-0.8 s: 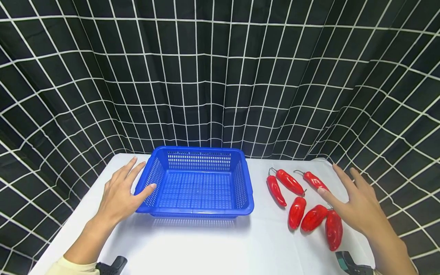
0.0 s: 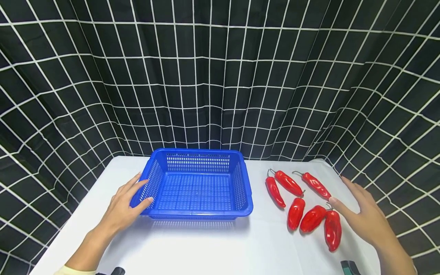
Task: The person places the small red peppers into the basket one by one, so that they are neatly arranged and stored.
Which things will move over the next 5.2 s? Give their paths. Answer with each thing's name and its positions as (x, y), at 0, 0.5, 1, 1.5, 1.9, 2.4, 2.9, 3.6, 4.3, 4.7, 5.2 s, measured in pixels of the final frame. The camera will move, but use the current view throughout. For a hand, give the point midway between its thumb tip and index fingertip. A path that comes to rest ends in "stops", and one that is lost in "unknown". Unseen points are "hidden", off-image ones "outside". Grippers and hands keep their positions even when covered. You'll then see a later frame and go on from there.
small red pepper: (333, 230) (333, 230) (333, 230) (333, 230) (333, 230) (332, 230) (331, 229) (338, 224) (326, 208) (317, 204) (299, 200)
left hand: (154, 190) (154, 196) stops
right hand: (343, 190) (347, 197) (344, 202) (344, 210) (342, 217) (341, 220) (337, 216) (350, 212) (340, 194) (330, 190) (314, 186)

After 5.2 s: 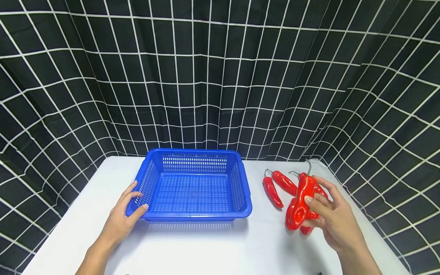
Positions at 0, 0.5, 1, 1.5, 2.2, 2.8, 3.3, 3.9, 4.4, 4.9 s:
small red pepper: (302, 201) (279, 195) (254, 189) (229, 185) (202, 181) (185, 180) (178, 183) (166, 186) (162, 190) (159, 195)
right hand: (314, 186) (289, 178) (265, 172) (240, 170) (211, 167) (193, 167) (185, 170) (174, 174) (169, 180) (169, 184)

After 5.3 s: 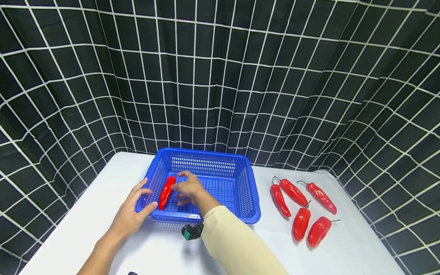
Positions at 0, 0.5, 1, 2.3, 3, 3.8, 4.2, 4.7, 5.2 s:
right hand: (178, 182) (177, 174) (181, 170) (221, 179) (254, 178) (299, 179) (312, 183) (329, 186) (349, 194)

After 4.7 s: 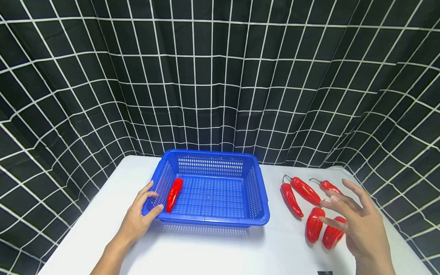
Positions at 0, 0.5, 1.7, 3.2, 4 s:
right hand: (342, 185) (365, 193) (349, 217) (345, 213) (345, 210)

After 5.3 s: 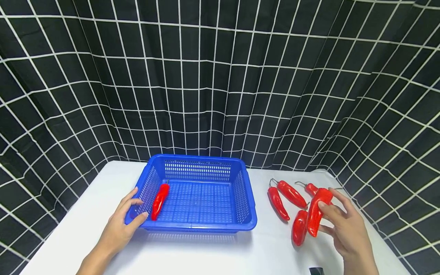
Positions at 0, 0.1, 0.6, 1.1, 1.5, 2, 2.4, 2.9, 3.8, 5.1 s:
small red pepper: (317, 211) (316, 210) (309, 210) (303, 209) (301, 208) (284, 201) (266, 192) (247, 186) (214, 183) (185, 191)
right hand: (330, 194) (328, 193) (320, 192) (313, 190) (311, 190) (294, 181) (278, 173) (257, 168) (221, 167) (190, 178)

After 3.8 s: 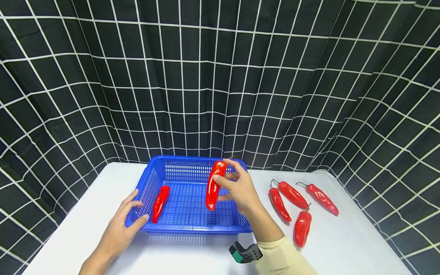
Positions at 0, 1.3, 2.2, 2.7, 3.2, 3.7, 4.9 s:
small red pepper: (215, 185) (186, 193) (177, 204) (175, 206) (172, 208) stops
right hand: (222, 168) (191, 180) (182, 194) (180, 198) (181, 197) (179, 193) (186, 186)

